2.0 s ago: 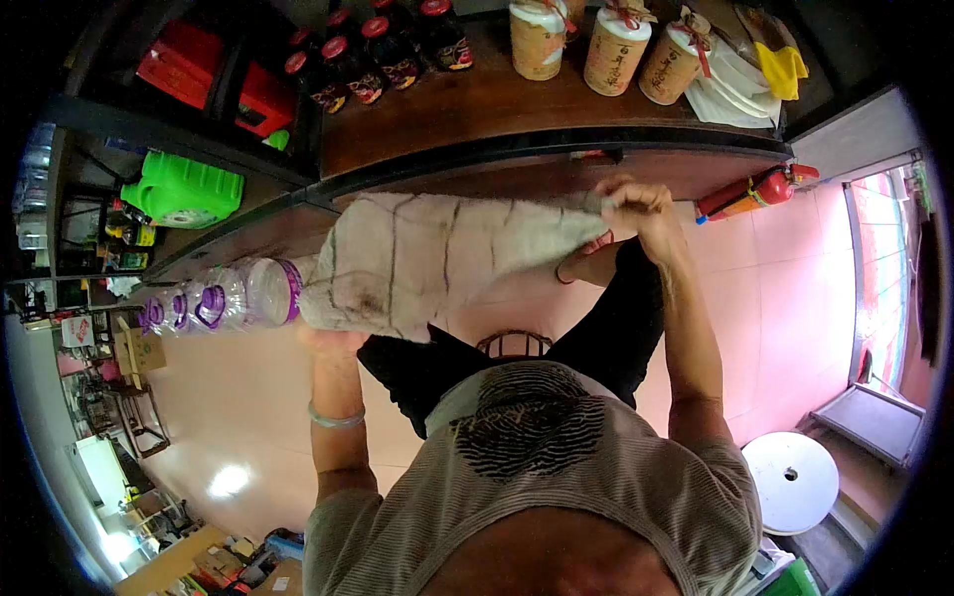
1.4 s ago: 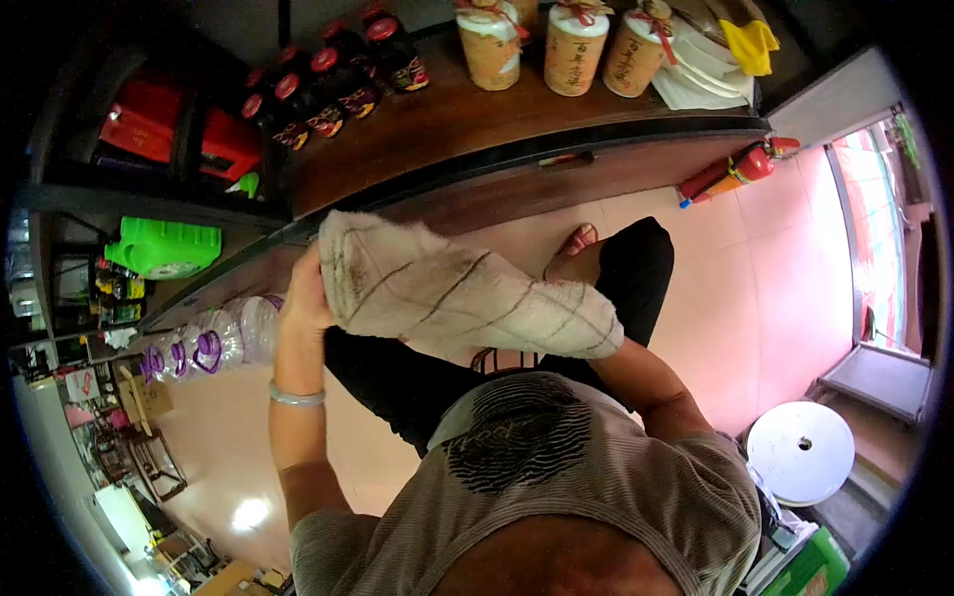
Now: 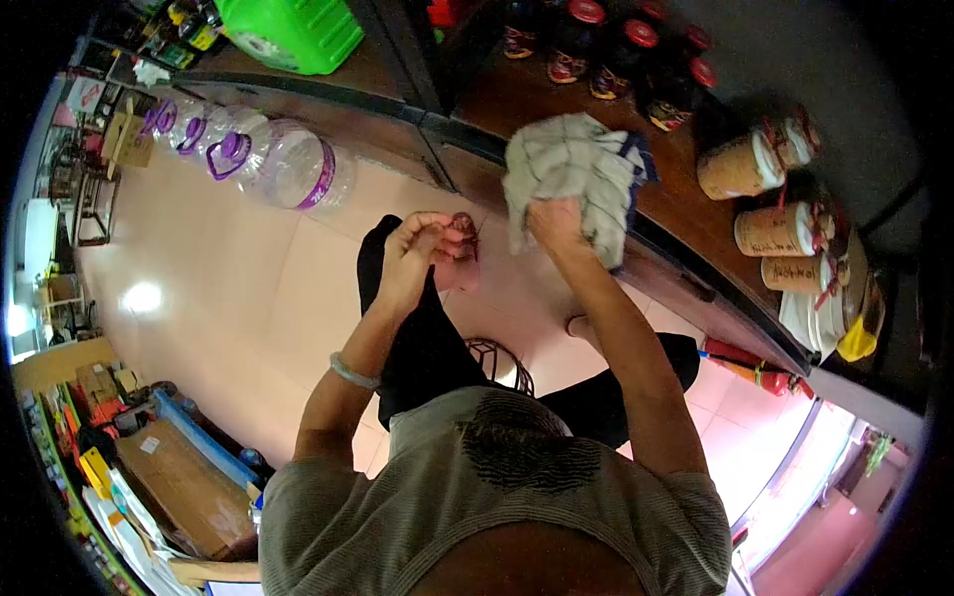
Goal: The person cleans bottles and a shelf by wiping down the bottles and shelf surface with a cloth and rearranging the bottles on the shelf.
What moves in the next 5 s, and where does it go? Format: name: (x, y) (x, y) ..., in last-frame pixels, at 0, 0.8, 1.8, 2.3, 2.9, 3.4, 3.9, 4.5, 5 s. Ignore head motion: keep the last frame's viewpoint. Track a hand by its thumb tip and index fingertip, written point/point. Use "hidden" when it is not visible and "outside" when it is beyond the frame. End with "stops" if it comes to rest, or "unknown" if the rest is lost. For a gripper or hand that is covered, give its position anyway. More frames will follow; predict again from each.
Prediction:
checked cleaning cloth: (574, 179) (515, 141) (731, 297) (759, 329) (728, 298) (696, 245) (700, 251) (722, 311) (596, 383)
dark bottle with red cap: (678, 94) (678, 94) (678, 94) (678, 94) (678, 94) (678, 94) (688, 85) (658, 305) (525, 388)
left hand: (438, 226)/(446, 222) (377, 279)/(387, 274) (496, 284)/(503, 279) (589, 308)/(591, 303) (571, 314)/(575, 310) (682, 151)/(651, 102) (698, 120)/(669, 83) (660, 335)/(675, 264) (536, 409)/(534, 354)
right hand: (541, 211)/(543, 201) (473, 159)/(472, 122) (720, 309)/(737, 290) (758, 338)/(772, 329) (717, 290)/(730, 274) (669, 240)/(686, 210) (678, 241)/(692, 216) (720, 317)/(730, 280) (647, 349)/(650, 314)

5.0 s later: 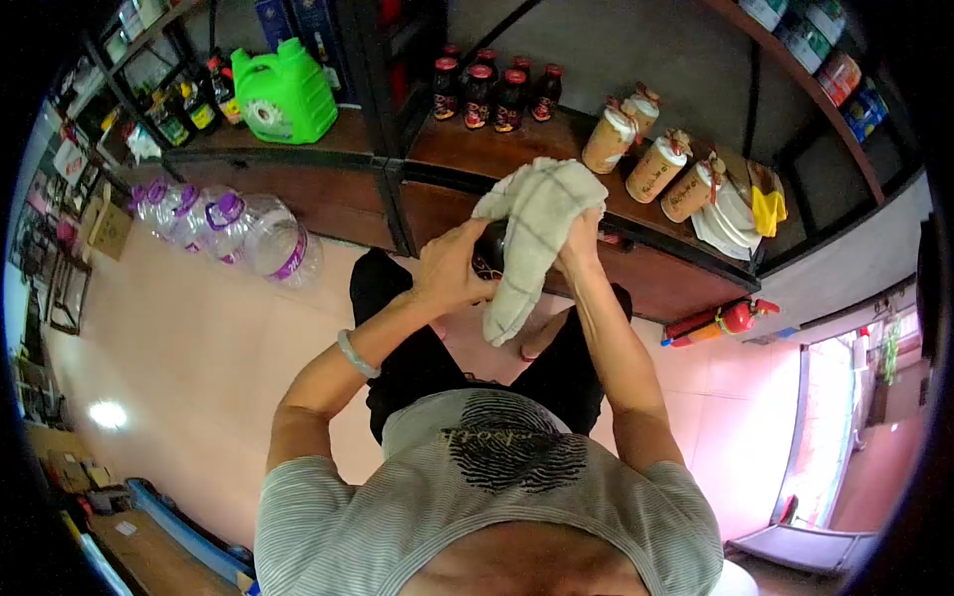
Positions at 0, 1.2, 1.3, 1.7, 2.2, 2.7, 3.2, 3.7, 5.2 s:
checked cleaning cloth: (537, 231) (405, 242) (388, 236) (418, 139) (567, 216) (622, 237) (598, 233) (671, 264) (613, 255)
dark bottle with red cap: (490, 250) (319, 162) (309, 139) (275, 111) (500, 117) (596, 168) (567, 183) (601, 161) (626, 172)
left hand: (505, 276)/(488, 223) (336, 209)/(323, 126) (327, 192)/(299, 109) (285, 125)/(281, 97) (532, 131)/(512, 104) (612, 204)/(592, 156) (579, 200)/(568, 174) (614, 178)/(602, 150) (486, 114)/(464, 89)
right hand: (551, 183)/(544, 167) (370, 162)/(364, 167) (366, 144)/(355, 149) (371, 108)/(372, 101) (532, 153)/(539, 147) (605, 204)/(604, 205) (612, 202)/(593, 196) (700, 246)/(681, 240) (594, 239)/(606, 235)

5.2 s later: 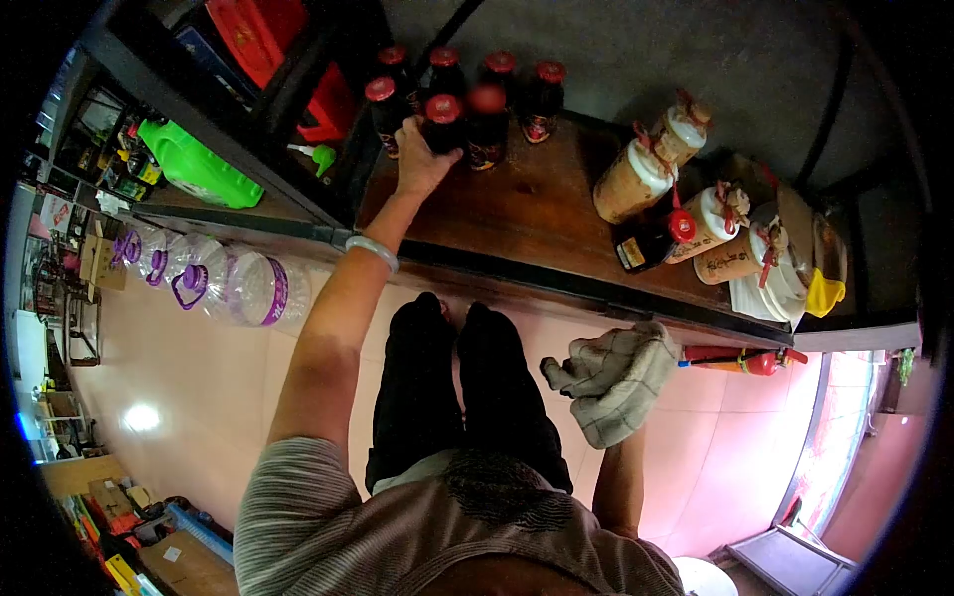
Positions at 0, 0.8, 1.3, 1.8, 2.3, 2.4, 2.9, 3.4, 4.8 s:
checked cleaning cloth: (614, 380) (602, 392) (635, 390) (624, 399) (661, 396) (664, 387) (689, 435) (667, 407) (689, 381)
dark bottle with red cap: (441, 127) (539, 381) (573, 373) (617, 390) (690, 366) (714, 348) (707, 286) (705, 283) (707, 277)
left hand: (453, 150)/(417, 118) (540, 403)/(547, 349) (583, 399)/(579, 345) (626, 416)/(622, 346) (682, 390)/(696, 346) (706, 380)/(713, 333) (703, 312)/(693, 273) (695, 310)/(680, 263) (504, 156)/(473, 129)
right hand: (594, 353)/(610, 350) (582, 379)/(600, 348) (662, 356)/(668, 326) (585, 380)/(629, 351) (684, 368)/(680, 357) (690, 358)/(684, 352) (723, 408)/(709, 416) (693, 381)/(692, 377) (742, 359)/(739, 335)

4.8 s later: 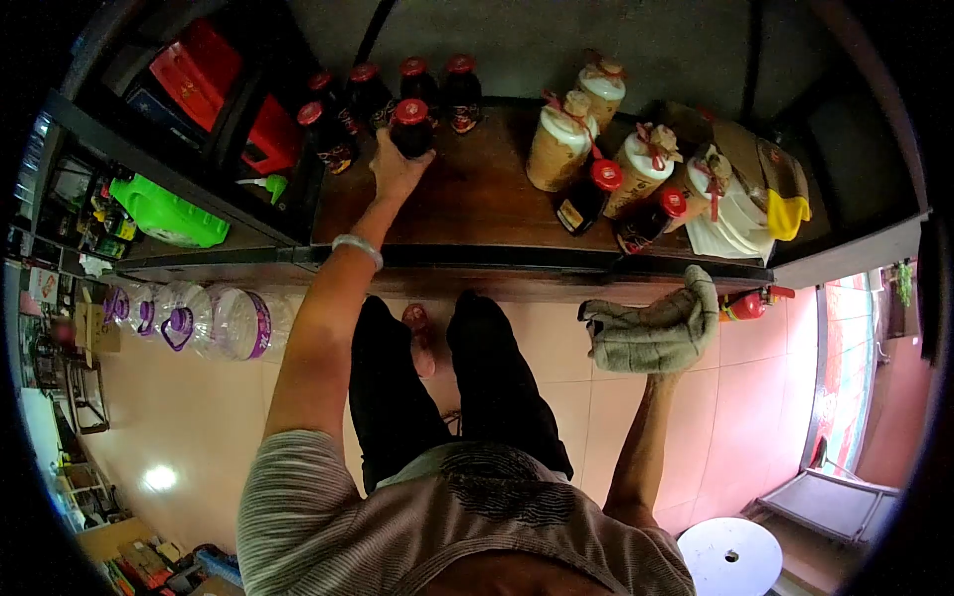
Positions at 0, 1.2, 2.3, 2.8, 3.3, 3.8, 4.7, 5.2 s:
checked cleaning cloth: (653, 328) (635, 459) (660, 386) (585, 380) (602, 378) (641, 383) (657, 360) (663, 362)
dark bottle with red cap: (411, 130) (634, 422) (599, 378) (543, 359) (554, 338) (526, 207) (543, 196) (543, 196)
dark bottle with red cap: (462, 94) (462, 94) (462, 94) (462, 94) (462, 94) (462, 94) (463, 92) (483, 93)
left hand: (432, 151)/(401, 133) (586, 475)/(617, 387) (570, 409)/(572, 341) (580, 400)/(558, 328) (593, 365)/(574, 327) (548, 227)/(521, 183) (481, 122)/(443, 98) (488, 111)/(459, 83)
right hand: (704, 294)/(697, 271) (681, 397)/(686, 360) (663, 358)/(664, 324) (571, 354)/(575, 320) (567, 352)/(597, 319) (641, 361)/(636, 354) (658, 349)/(661, 336) (667, 350)/(675, 336)

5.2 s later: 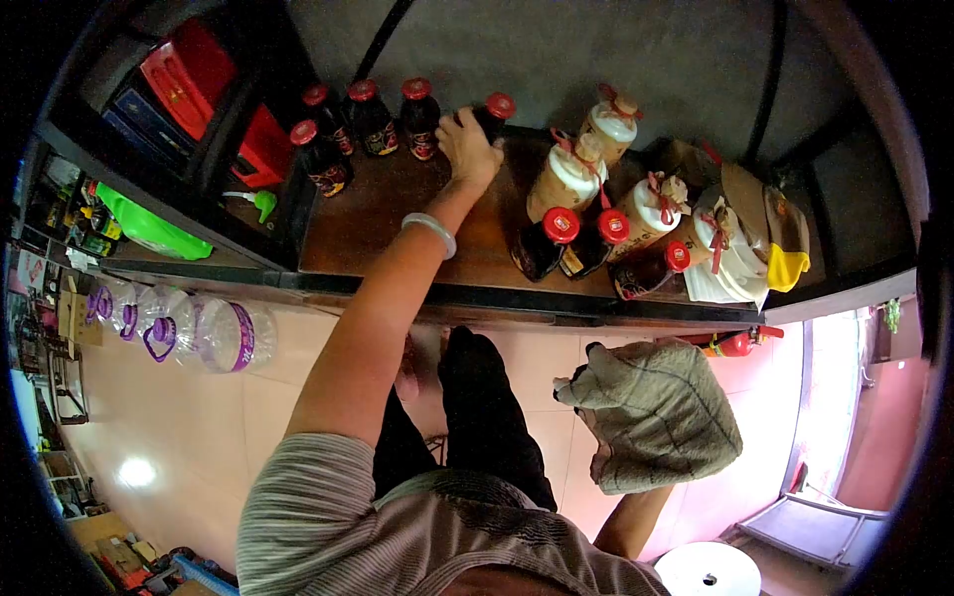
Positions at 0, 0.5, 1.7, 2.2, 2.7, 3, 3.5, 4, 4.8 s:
checked cleaning cloth: (653, 413) (666, 469) (620, 456) (615, 458) (626, 468) (618, 468) (602, 448) (609, 460) (701, 436)
dark bottle with red cap: (487, 122) (456, 255) (651, 453) (642, 398) (588, 413) (602, 427) (562, 459) (560, 459) (440, 269)
left hand: (492, 143)/(464, 111) (469, 270)/(438, 205) (638, 471)/(653, 407) (623, 450)/(623, 370) (583, 426)/(590, 398) (586, 467)/(598, 414) (570, 476)/(563, 438) (549, 526)/(562, 440) (472, 299)/(438, 260)
right hand: (658, 402)/(666, 386) (661, 459)/(680, 418) (626, 428)/(643, 391) (616, 412)/(639, 394) (648, 446)/(659, 416) (611, 441)/(640, 400) (630, 397)/(645, 365) (648, 430)/(647, 388) (701, 413)/(709, 402)

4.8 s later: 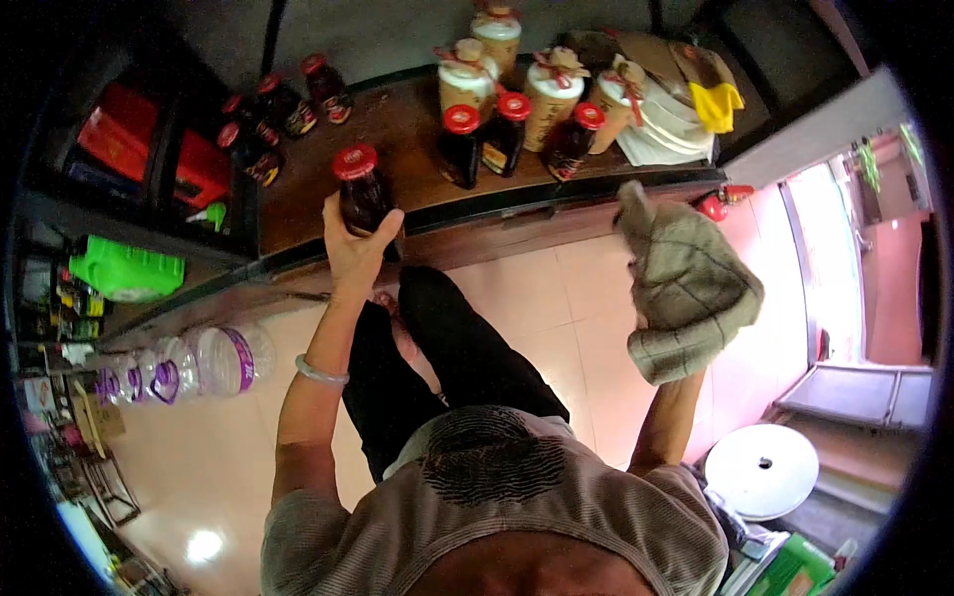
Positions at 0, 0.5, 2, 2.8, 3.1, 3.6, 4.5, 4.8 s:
checked cleaning cloth: (689, 291) (618, 326) (597, 223) (596, 222) (584, 242) (571, 243) (494, 252) (490, 251)
dark bottle with red cap: (504, 134) (504, 134) (504, 134) (504, 134) (514, 143) (532, 126) (532, 109) (532, 109)
dark bottle with red cap: (574, 142) (574, 142) (614, 139) stops
dark bottle with red cap: (459, 145) (459, 145) (459, 145) (459, 145) (459, 145) (459, 145) (464, 142) (481, 142)
dark bottle with red cap: (364, 194) (537, 219) (583, 129) stops
white ceramic bottle with tan label and red ribbon: (552, 100) (552, 100) (561, 95) (566, 78) (563, 69) stops
left hand: (396, 207)/(360, 188) (557, 251)/(531, 205) (569, 92)/(569, 41) (561, 67)/(569, 22) (530, 133)/(547, 90) (528, 117)/(542, 96) (495, 90)/(495, 65) (379, 154)/(373, 147)
right hand: (678, 265)/(686, 254) (583, 320)/(617, 278) (587, 167)/(623, 155) (586, 162)/(637, 139) (561, 188)/(596, 176) (565, 166)/(582, 169) (450, 184)/(494, 161) (467, 177)/(503, 171)

